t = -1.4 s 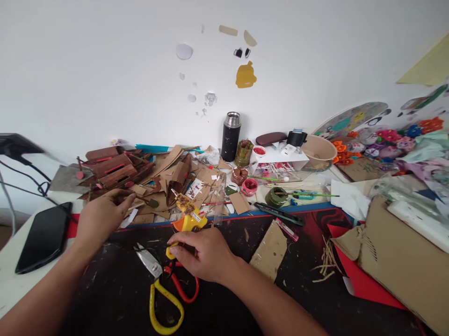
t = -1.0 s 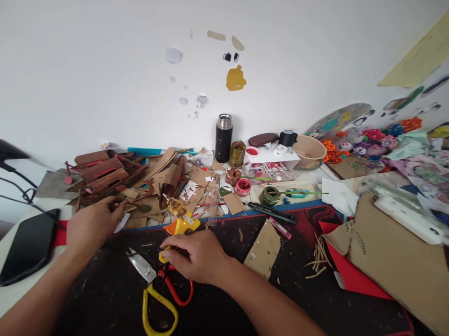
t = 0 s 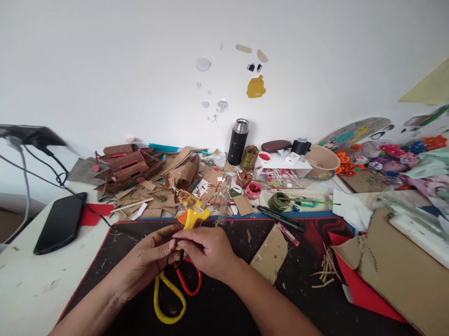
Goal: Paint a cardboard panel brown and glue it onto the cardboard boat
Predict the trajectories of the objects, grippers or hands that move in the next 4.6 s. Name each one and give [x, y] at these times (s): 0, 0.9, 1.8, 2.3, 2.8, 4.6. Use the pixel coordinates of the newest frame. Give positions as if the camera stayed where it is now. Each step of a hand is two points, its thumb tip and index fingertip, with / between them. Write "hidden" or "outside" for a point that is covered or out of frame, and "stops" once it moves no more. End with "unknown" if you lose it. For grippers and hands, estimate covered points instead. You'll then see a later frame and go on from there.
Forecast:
yellow hot glue gun: [193, 211] [198, 217] [215, 203] stops
left hand: [179, 241]/[181, 228] [187, 254]/[189, 243] [182, 175]/[193, 154] [182, 172]/[181, 148] [183, 171]/[179, 147] unknown
right hand: [178, 243]/[169, 241] [187, 224]/[188, 235] [205, 203]/[199, 208] [204, 203]/[198, 216] [205, 206]/[201, 219] [202, 208]/[203, 223]

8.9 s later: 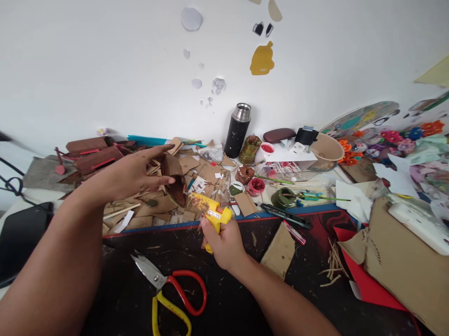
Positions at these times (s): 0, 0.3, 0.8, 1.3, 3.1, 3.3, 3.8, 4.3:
yellow hot glue gun: [214, 212] [214, 212] [214, 212] [216, 212] [210, 217] [205, 219] [191, 238] [200, 227]
left hand: [176, 176]/[170, 144] [176, 176]/[169, 144] [177, 177]/[171, 144] [173, 175]/[169, 144] [155, 144]/[151, 122] [141, 152]/[138, 126] [168, 290]/[174, 271] [212, 280]/[213, 256]
right hand: [201, 219]/[205, 236] [201, 219]/[205, 235] [201, 219]/[205, 235] [203, 218]/[205, 230] [198, 223]/[195, 238] [194, 230]/[192, 248] [183, 254]/[174, 264] [197, 240]/[180, 241]

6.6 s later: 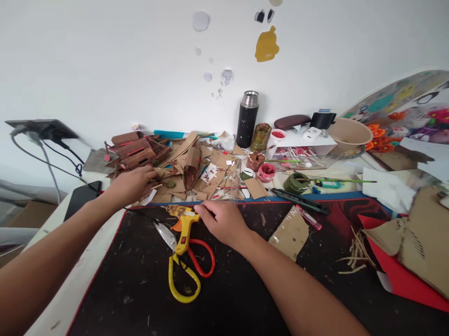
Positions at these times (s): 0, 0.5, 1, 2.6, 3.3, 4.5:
thin brown cardboard strip: hidden hidden hidden hidden [153, 187] [189, 207]
right hand: [196, 207]/[202, 220] [196, 209]/[201, 220] [195, 211]/[200, 220] [194, 212]/[198, 219] [195, 209]/[195, 214] [191, 212]/[192, 211]

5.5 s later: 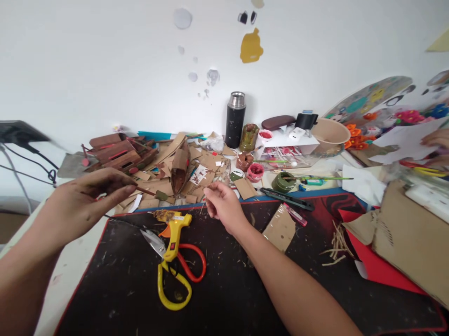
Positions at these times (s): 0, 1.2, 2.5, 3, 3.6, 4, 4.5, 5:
thin brown cardboard strip: [142, 189] [168, 180] [176, 182] stops
left hand: [137, 187]/[133, 189] [168, 179]/[167, 183] [173, 180]/[173, 183] stops
right hand: [203, 188]/[207, 193] [196, 195]/[194, 197] stops

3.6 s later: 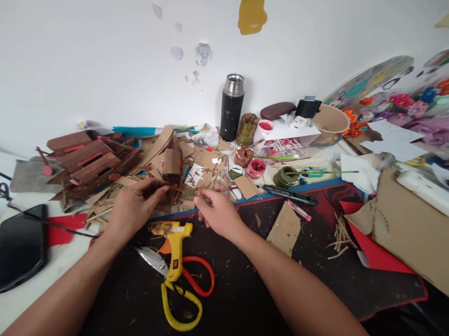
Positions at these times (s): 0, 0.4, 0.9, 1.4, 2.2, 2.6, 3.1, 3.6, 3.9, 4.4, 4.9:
right hand: [194, 199]/[192, 202] [195, 199]/[192, 201] [195, 199]/[193, 201] [195, 199]/[192, 199] [195, 200]/[193, 198] [196, 199]/[194, 196] [197, 197]/[194, 196] stops

